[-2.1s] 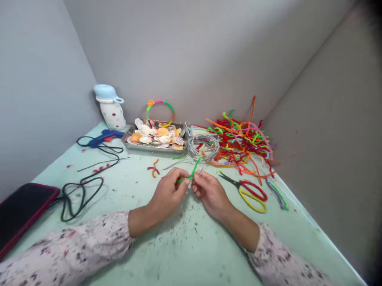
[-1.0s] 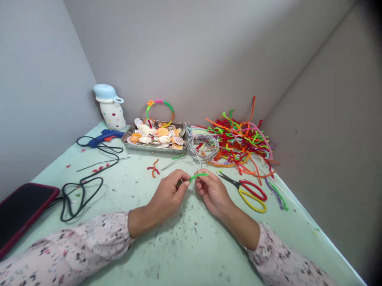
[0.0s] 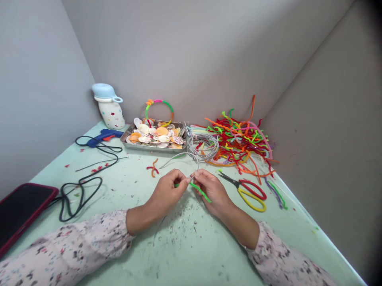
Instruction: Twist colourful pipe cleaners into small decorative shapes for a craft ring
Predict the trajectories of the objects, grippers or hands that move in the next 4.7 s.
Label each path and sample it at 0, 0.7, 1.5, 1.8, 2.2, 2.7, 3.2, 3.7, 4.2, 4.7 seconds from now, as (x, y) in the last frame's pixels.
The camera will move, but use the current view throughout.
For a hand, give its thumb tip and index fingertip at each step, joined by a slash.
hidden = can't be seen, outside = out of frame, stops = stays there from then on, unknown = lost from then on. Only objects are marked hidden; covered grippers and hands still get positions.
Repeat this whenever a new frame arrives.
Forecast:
green pipe cleaner: (195, 187) (192, 181) (189, 178) (189, 178) (189, 177) stops
thin grey wire hoop: (183, 153) (183, 156) (183, 161) (184, 162) (184, 162) (183, 161) (183, 157) (183, 155) (183, 157) (183, 159)
left hand: (189, 178)/(185, 186) (187, 180)/(189, 182) (185, 177)/(185, 179) (186, 177)/(186, 180) (185, 176)/(186, 178) (183, 176)/(184, 178) (185, 177)/(187, 181) stops
right hand: (195, 172)/(194, 178) (197, 171)/(197, 177) (190, 180)/(190, 179) (191, 180)/(191, 180) (190, 178)/(191, 179) (195, 173)/(189, 182) (193, 174)/(190, 186) (194, 175)/(194, 186) (193, 173)/(193, 182) (193, 173)/(192, 183)

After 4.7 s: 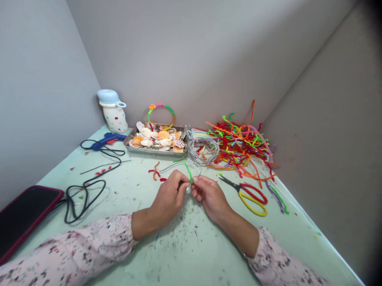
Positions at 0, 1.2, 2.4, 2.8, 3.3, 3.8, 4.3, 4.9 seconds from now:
right hand: (194, 177)/(193, 187) (196, 175)/(194, 182) (196, 174)/(194, 181) (198, 172)/(197, 180) (195, 176)/(192, 184) (192, 181)/(192, 185) stops

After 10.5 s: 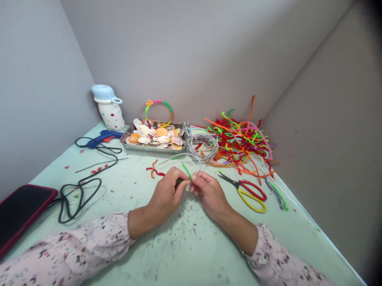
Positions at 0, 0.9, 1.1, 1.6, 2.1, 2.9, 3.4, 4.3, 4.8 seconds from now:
green pipe cleaner: (189, 176) (190, 177) (189, 177) (188, 177) (188, 178) (193, 180) (188, 183) (192, 186) (189, 186)

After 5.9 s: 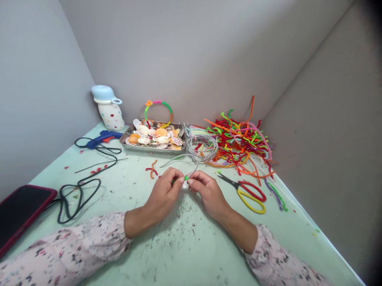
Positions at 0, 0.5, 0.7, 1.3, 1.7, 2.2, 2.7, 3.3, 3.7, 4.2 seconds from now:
thin grey wire hoop: (182, 155) (183, 155) (184, 154) (184, 154) (182, 154) (180, 149) (180, 147) (179, 147) (180, 149) (181, 152)
right hand: (190, 180)/(189, 181) (190, 180)/(188, 180) (190, 179)/(188, 181) (199, 172)/(196, 175) (194, 174)/(190, 183) stops

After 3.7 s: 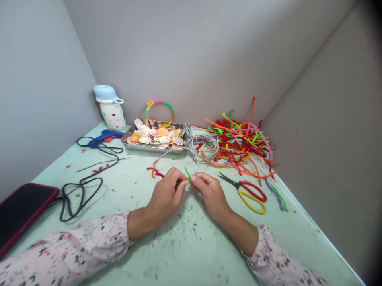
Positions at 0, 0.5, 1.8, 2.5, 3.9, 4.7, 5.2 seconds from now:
thin grey wire hoop: (181, 149) (182, 152) (183, 157) (183, 161) (183, 158) (182, 155) (183, 159)

